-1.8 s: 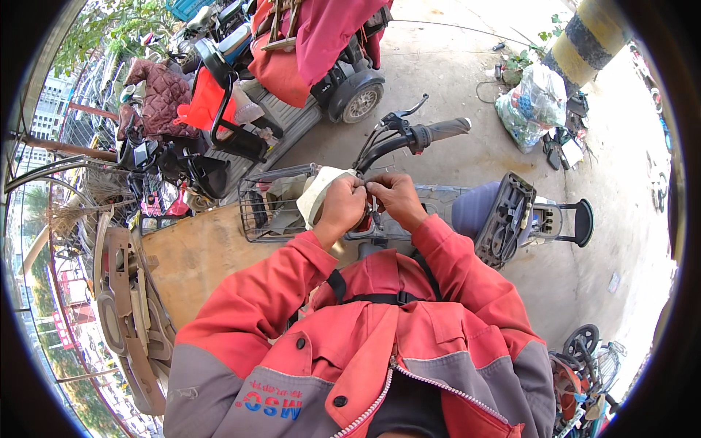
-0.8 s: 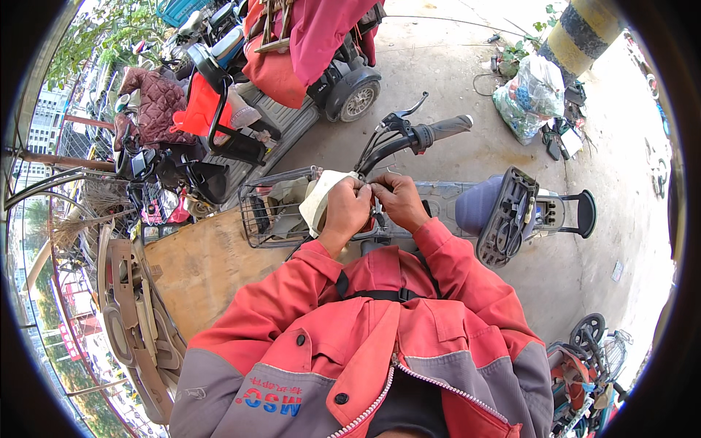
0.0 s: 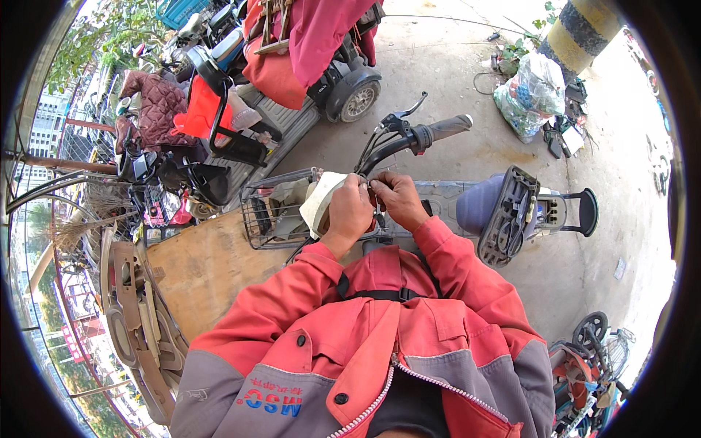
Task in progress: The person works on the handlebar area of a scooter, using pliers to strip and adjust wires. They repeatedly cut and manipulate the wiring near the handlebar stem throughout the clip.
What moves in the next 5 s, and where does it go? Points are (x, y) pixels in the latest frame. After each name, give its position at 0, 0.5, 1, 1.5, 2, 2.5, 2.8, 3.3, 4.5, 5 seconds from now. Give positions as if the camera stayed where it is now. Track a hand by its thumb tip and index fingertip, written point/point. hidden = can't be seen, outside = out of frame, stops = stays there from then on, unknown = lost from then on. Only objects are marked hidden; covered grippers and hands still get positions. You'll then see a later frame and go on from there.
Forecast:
cream scooter headlight housing: (329, 205) (328, 205) (328, 205) (328, 205) (328, 205) (328, 206) (327, 206) (327, 205) (340, 210) (345, 211)
left hand: (364, 183)/(362, 183) (365, 181)/(364, 182) (365, 181)/(364, 182) (366, 182)/(365, 183) (366, 183)/(366, 183) (366, 183)/(364, 184) (365, 184)/(364, 185) (364, 185)/(361, 185) (353, 176)/(351, 175) (354, 175)/(349, 175)
right hand: (373, 182)/(370, 188) (374, 179)/(369, 177) (373, 184)/(367, 180) (375, 185)/(369, 181) (379, 182)/(372, 182) (382, 178)/(376, 184) (382, 178)/(376, 184) (375, 179)/(374, 191) (357, 175)/(359, 189) (357, 172)/(357, 186)

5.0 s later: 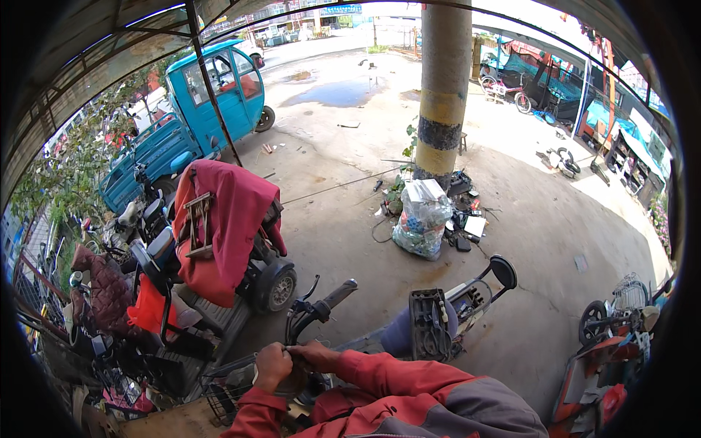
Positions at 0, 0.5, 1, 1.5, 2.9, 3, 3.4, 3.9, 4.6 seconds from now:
right hand: (289, 347)/(293, 358) (291, 351)/(294, 356) (306, 342)/(312, 347) (308, 343)/(310, 348) (307, 344)/(309, 352) (308, 345)/(309, 351) (307, 346)/(306, 348) (312, 345)/(313, 349) (311, 343)/(312, 345)

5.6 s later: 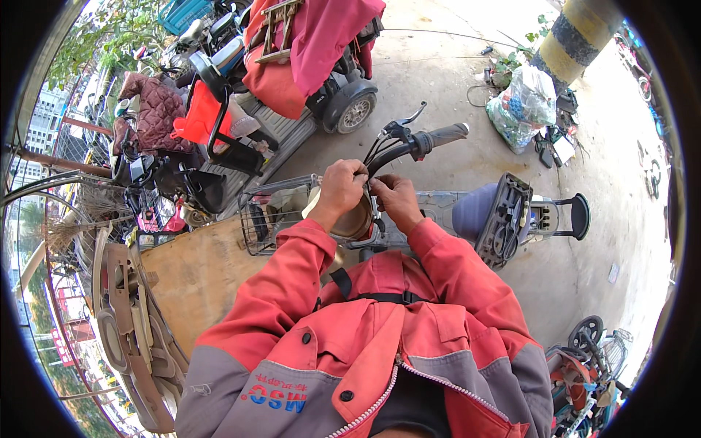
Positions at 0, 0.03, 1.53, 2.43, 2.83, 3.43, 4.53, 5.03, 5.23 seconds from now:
large black-handled scissors: (503, 230) (503, 230) (503, 230) (503, 230) (503, 230) (508, 230) (398, 210) (393, 206) (392, 205)
right hand: (373, 180)/(370, 185) (372, 180)/(370, 186) (380, 182)/(376, 184) (393, 183)/(389, 190) (471, 223)/(473, 229) (501, 241)/(512, 242) (399, 223)/(408, 227) (392, 216)/(407, 224) (389, 214)/(405, 224)

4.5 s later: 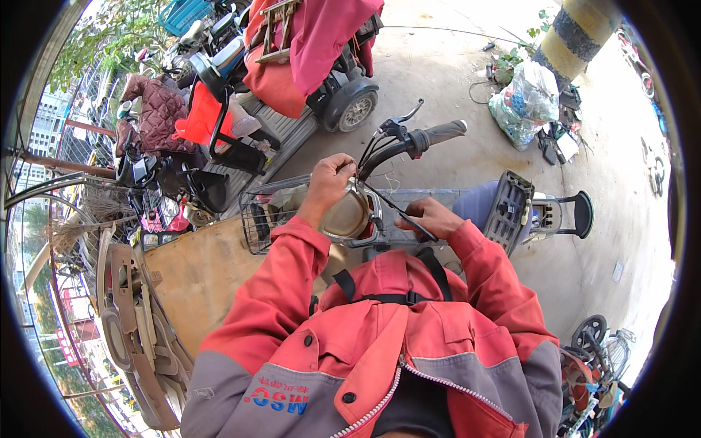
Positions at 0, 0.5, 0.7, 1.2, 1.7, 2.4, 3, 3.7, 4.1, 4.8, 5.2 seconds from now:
large black-handled scissors: (396, 209) (391, 204) (389, 204) (390, 204) (387, 210) (386, 207) (385, 210) (384, 206) (383, 211) (421, 197) (415, 199)
thin electrical wires: (356, 180) (355, 180) (354, 179) (355, 179) (354, 177) (354, 174) (355, 174) (358, 174) (356, 176) (372, 189) (371, 193)
left hand: (354, 166)/(355, 169) (355, 168)/(356, 170) (355, 168)/(355, 170) (353, 167)/(352, 168) (352, 163)/(354, 167) (349, 165)/(349, 163) (350, 166)/(352, 164) (355, 169)/(357, 167) (350, 169)/(352, 167) (368, 186)/(370, 181) (368, 185)/(373, 178)
right hand: (397, 222)/(407, 226) (390, 215)/(405, 223) (386, 213)/(404, 223) (386, 216)/(401, 222) (386, 224)/(396, 238) (384, 215)/(392, 235) (379, 217)/(396, 231) (377, 214)/(400, 221) (380, 223)/(399, 229) (398, 214)/(408, 212) (394, 219)/(403, 213)

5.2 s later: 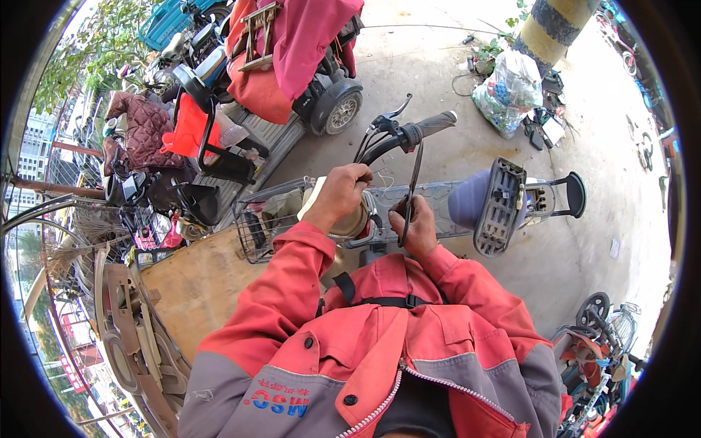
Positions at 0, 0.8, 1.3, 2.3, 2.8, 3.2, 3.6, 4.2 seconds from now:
large black-handled scissors: (412, 193) (386, 219) (383, 220) (381, 221) (384, 222) (384, 222) (399, 217) (402, 211)
left hand: (364, 182)/(368, 176) (365, 181)/(363, 178) (364, 181)/(362, 178) (374, 195)/(363, 181) (375, 199)/(363, 187) (375, 199)/(364, 188) (376, 199)/(362, 189) (366, 183)/(366, 178)
right hand: (392, 214)/(400, 208) (385, 238)/(399, 229) (381, 236)/(397, 230) (378, 238)/(387, 234) (376, 237)/(379, 237) (375, 237)/(380, 238) (384, 226)/(389, 230) (388, 228)/(396, 228)

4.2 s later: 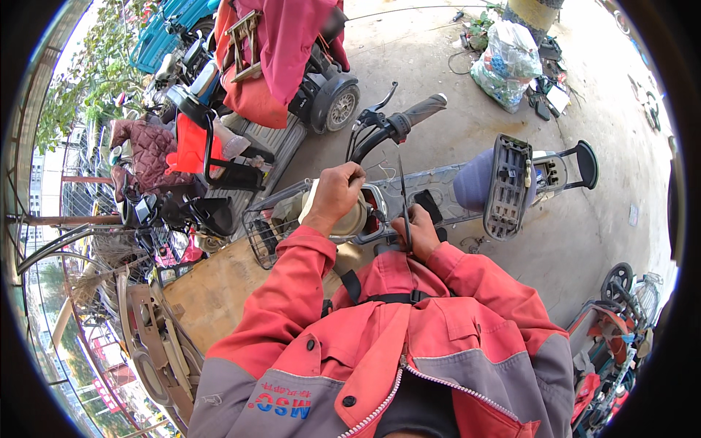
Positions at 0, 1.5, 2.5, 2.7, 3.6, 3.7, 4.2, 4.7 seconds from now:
large black-handled scissors: (404, 203) (384, 214) (389, 208) (388, 207) (395, 212) (395, 212) (385, 215) (384, 214)
right hand: (391, 222)/(400, 220) (378, 234)/(382, 232) (392, 222)/(397, 229) (389, 224)/(400, 230) (390, 236)/(397, 226) (390, 237)/(395, 226) (388, 239)/(400, 228) (384, 234)/(397, 222)

